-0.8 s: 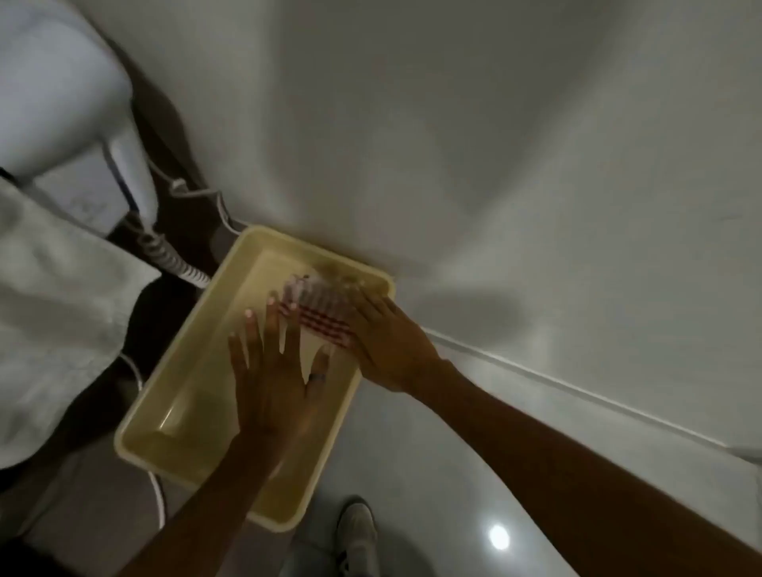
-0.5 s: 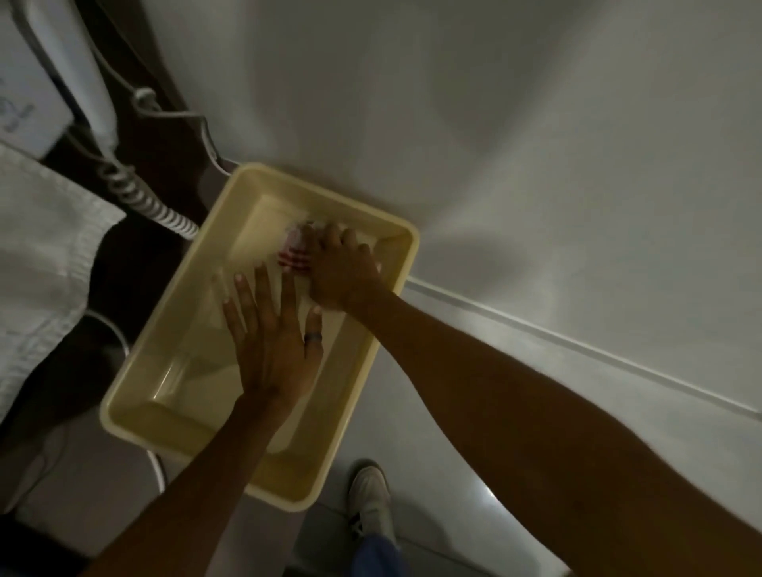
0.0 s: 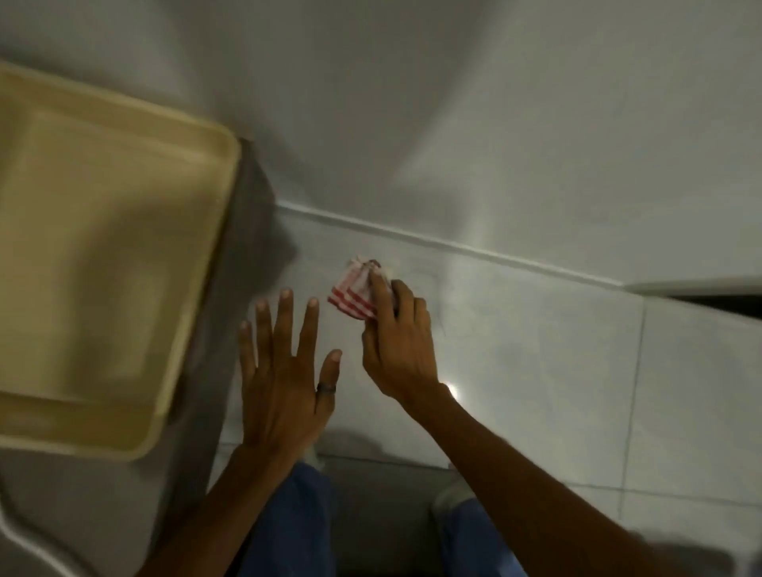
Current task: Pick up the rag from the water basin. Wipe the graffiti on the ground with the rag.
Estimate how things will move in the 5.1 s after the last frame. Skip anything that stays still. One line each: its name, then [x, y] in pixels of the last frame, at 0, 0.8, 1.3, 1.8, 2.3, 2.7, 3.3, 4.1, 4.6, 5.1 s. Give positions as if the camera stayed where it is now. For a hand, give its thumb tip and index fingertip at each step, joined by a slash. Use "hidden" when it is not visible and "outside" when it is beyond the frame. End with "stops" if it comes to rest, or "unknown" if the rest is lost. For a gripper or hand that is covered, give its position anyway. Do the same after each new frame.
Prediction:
red and white checkered rag: [362, 290] [443, 345] [459, 305] [408, 287] [417, 332] [455, 332] [430, 285] [393, 338] [395, 343] [476, 309]
left hand: [334, 349]/[302, 297] [369, 341]/[355, 318] stops
right hand: [367, 319]/[378, 275] [439, 345]/[442, 321] [456, 298]/[474, 284] [400, 283]/[416, 264] [410, 327]/[417, 306] [452, 330]/[455, 309] [429, 279]/[441, 263] [389, 341]/[387, 319] [391, 347]/[390, 324] [471, 301]/[488, 288]

